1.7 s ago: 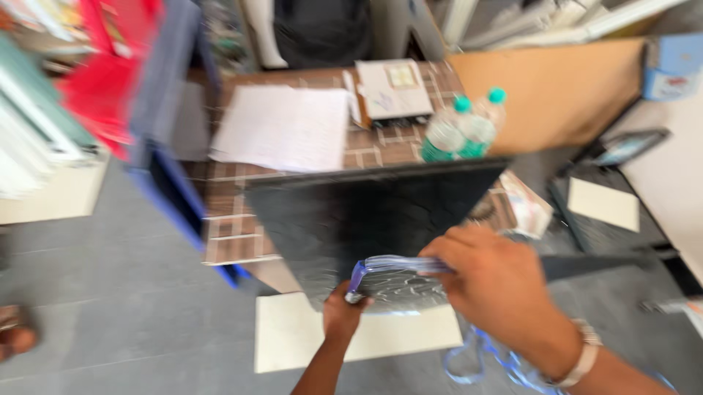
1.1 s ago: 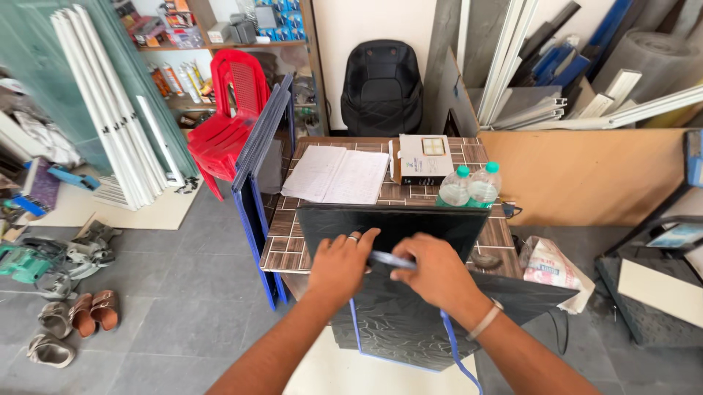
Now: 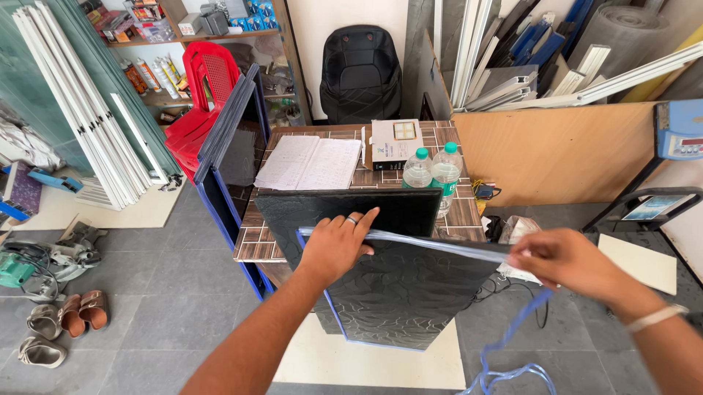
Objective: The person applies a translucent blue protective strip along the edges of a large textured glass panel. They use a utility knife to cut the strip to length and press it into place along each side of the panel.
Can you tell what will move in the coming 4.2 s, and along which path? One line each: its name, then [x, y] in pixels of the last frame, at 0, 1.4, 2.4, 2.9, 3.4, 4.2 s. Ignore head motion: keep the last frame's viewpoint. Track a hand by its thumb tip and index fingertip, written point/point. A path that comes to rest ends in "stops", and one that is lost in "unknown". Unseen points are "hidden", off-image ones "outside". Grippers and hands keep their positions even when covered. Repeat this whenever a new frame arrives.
textured dark glass panel: [393, 291] [420, 297] [393, 285] [404, 284] [416, 272] [407, 260]
translucent blue edge strip: [434, 244] [491, 244] [524, 243] [536, 240] [521, 246] [518, 242]
left hand: [372, 252]/[373, 207] [443, 266]/[440, 225] [485, 257]/[486, 222] [506, 251]/[507, 228] [510, 258]/[499, 213] [516, 249]/[502, 230]
right hand: [508, 260]/[514, 264] [546, 251]/[545, 247] [577, 254]/[570, 242] [567, 246]/[562, 234] [536, 258]/[528, 245] [485, 245]/[486, 230]

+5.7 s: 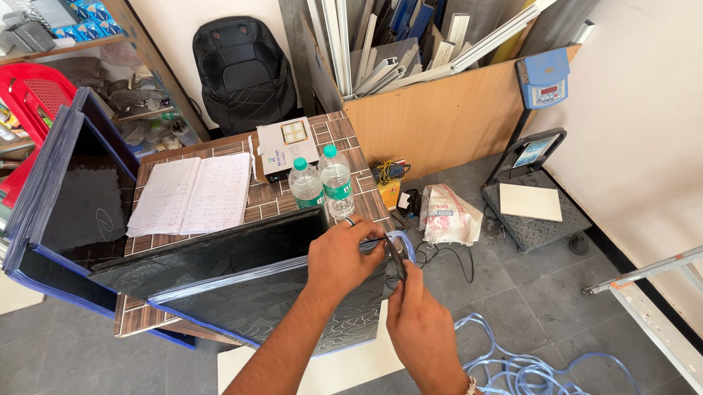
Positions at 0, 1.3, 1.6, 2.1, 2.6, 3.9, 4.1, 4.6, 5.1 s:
translucent blue edge strip: [402, 238] [379, 238] [401, 232] [397, 234] [393, 232] [399, 231] [379, 244] stops
dark utility knife: [395, 258] [396, 242] [400, 247] [445, 228] [416, 209] [403, 253] [394, 236] [405, 257] [404, 254]
right hand: [396, 287]/[408, 267] [399, 266]/[412, 256] [404, 272]/[416, 261] [437, 250]/[451, 234] [405, 235]/[428, 202] [404, 268]/[418, 255] [397, 256]/[410, 246] [406, 277]/[424, 262] [400, 277]/[415, 269]

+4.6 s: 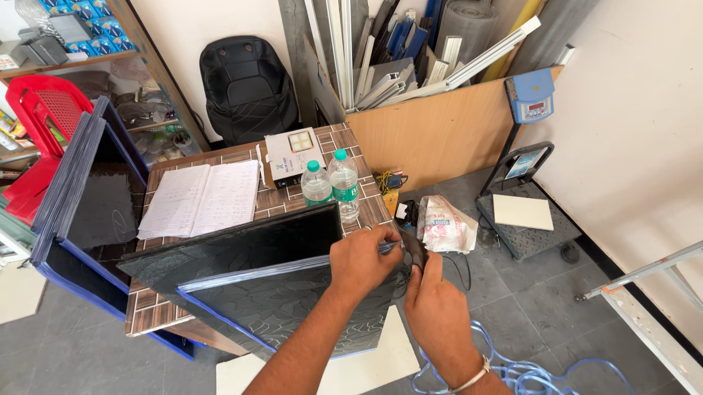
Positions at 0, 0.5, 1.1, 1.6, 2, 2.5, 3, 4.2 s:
textured dark glass panel: [288, 305] [291, 303] [292, 306] [286, 306] [287, 304] [287, 305] [287, 303] [304, 296]
dark utility knife: [413, 250] [412, 248] [414, 249] [414, 241] [416, 242] [413, 243] [411, 236] [365, 231]
left hand: [398, 249]/[394, 239] [398, 245]/[393, 236] [399, 249]/[393, 240] [398, 248]/[392, 241] [396, 248]/[391, 240] [397, 243]/[392, 234] [397, 244]/[391, 237] [392, 267]/[388, 240]
right hand: [413, 271]/[429, 258] [408, 271]/[421, 263] [413, 266]/[429, 260] [416, 257]/[431, 248] [418, 256]/[431, 243] [411, 259]/[428, 253] [406, 246]/[422, 242] [410, 265]/[404, 255]

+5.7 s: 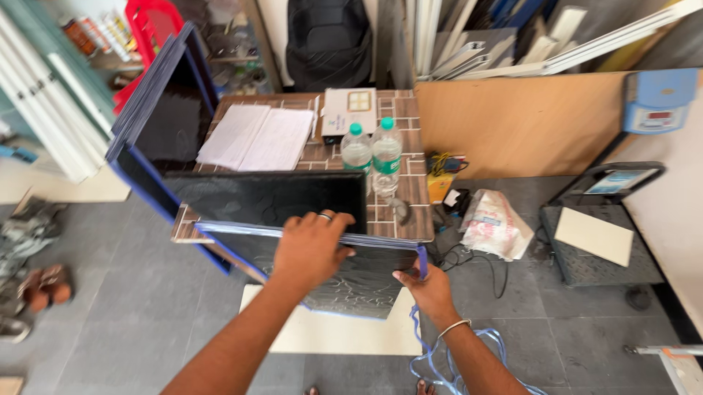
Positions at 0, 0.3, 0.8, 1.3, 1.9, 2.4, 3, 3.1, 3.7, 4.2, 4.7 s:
textured dark glass panel: [330, 279] [325, 282] [326, 288] [307, 310] [267, 318] [245, 326] [232, 343] [235, 342] [239, 338] [266, 328] [277, 327]
translucent blue edge strip: [395, 244] [376, 253] [363, 247] [314, 285] [241, 302] [167, 317] [176, 328] [179, 324] [197, 322] [239, 312] [254, 313]
left hand: [351, 253]/[347, 222] [302, 258]/[290, 245] [280, 271]/[257, 260] [263, 310]/[239, 306] [208, 321]/[188, 307] [162, 316]/[140, 311] [176, 328]/[157, 320] [179, 324]/[156, 318] [183, 332]/[172, 311] [190, 333]/[181, 317] [203, 326]/[196, 313]
right hand: [388, 267]/[397, 263] [380, 278]/[389, 273] [392, 278]/[402, 267] [374, 299]/[388, 292] [277, 307]/[277, 301] [178, 322]/[181, 319] [191, 331]/[193, 327] [193, 329]/[195, 325] [213, 324]/[214, 320] [284, 305]/[291, 302] [296, 310]/[303, 309]

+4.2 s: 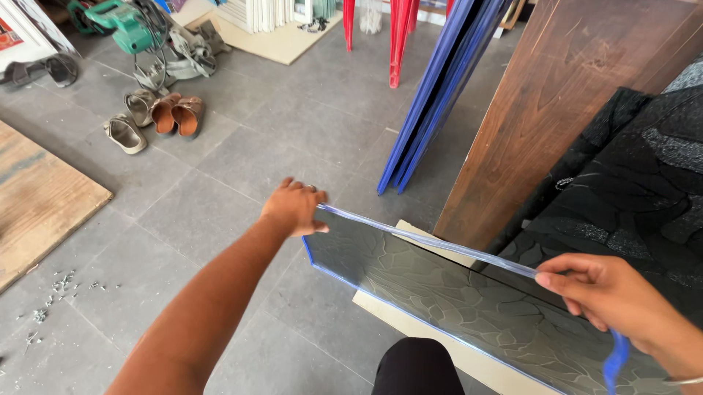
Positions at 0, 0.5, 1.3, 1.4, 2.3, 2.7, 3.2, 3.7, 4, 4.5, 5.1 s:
textured dark glass panel: [472, 302] [490, 310] [520, 337] [527, 337] [555, 347] [542, 339] [547, 348] [564, 350] [566, 355] [558, 354] [580, 363]
translucent blue edge strip: [434, 242] [459, 261] [532, 278] [544, 281] [582, 293] [588, 288] [596, 318] [640, 317] [637, 318] [628, 324] [641, 344]
left hand: [334, 234]/[330, 201] [356, 235]/[352, 207] [388, 262]/[387, 216] [408, 265]/[403, 219] [454, 274]/[457, 231] [472, 293]/[468, 245] [473, 284]/[466, 247] [492, 295]/[497, 253] [500, 314]/[504, 272] [484, 310]/[491, 281] [541, 319]/[551, 286]
right hand: [539, 276]/[543, 280] [564, 300]/[564, 307] [676, 317]/[676, 315] [688, 319]/[693, 319] outside outside outside outside outside outside outside

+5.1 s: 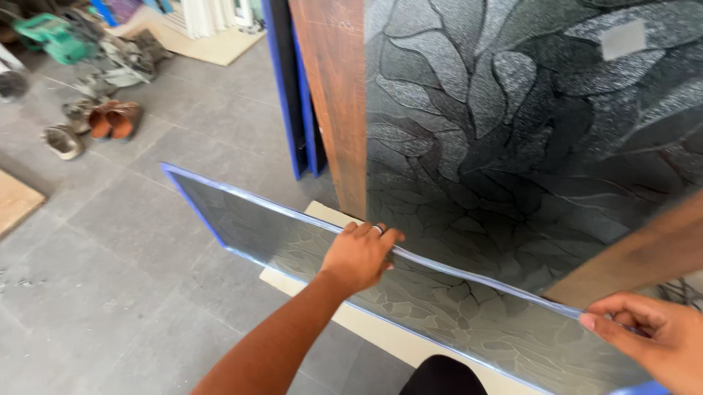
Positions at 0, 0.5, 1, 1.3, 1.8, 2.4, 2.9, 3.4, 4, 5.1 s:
textured dark glass panel: [423, 302] [423, 312] [424, 310] [425, 316] [434, 314] [450, 326] [459, 335] [456, 329] [420, 309] [428, 312]
translucent blue edge strip: [483, 282] [512, 299] [537, 315] [545, 325] [568, 305] [615, 318] [633, 330] [636, 341] [655, 335] [692, 365]
left hand: [394, 267]/[400, 235] [406, 290]/[408, 260] [432, 292]/[445, 247] [433, 294]/[447, 254] [468, 306]/[468, 262] [484, 312]/[484, 260] [478, 311]/[483, 252] [491, 320]/[480, 280] [514, 323]/[496, 289] [553, 345]/[558, 312]
right hand: [584, 322]/[588, 315] [603, 349]/[613, 337] [631, 361]/[648, 368] [615, 387]/outside [643, 366]/[668, 372] outside outside outside outside outside

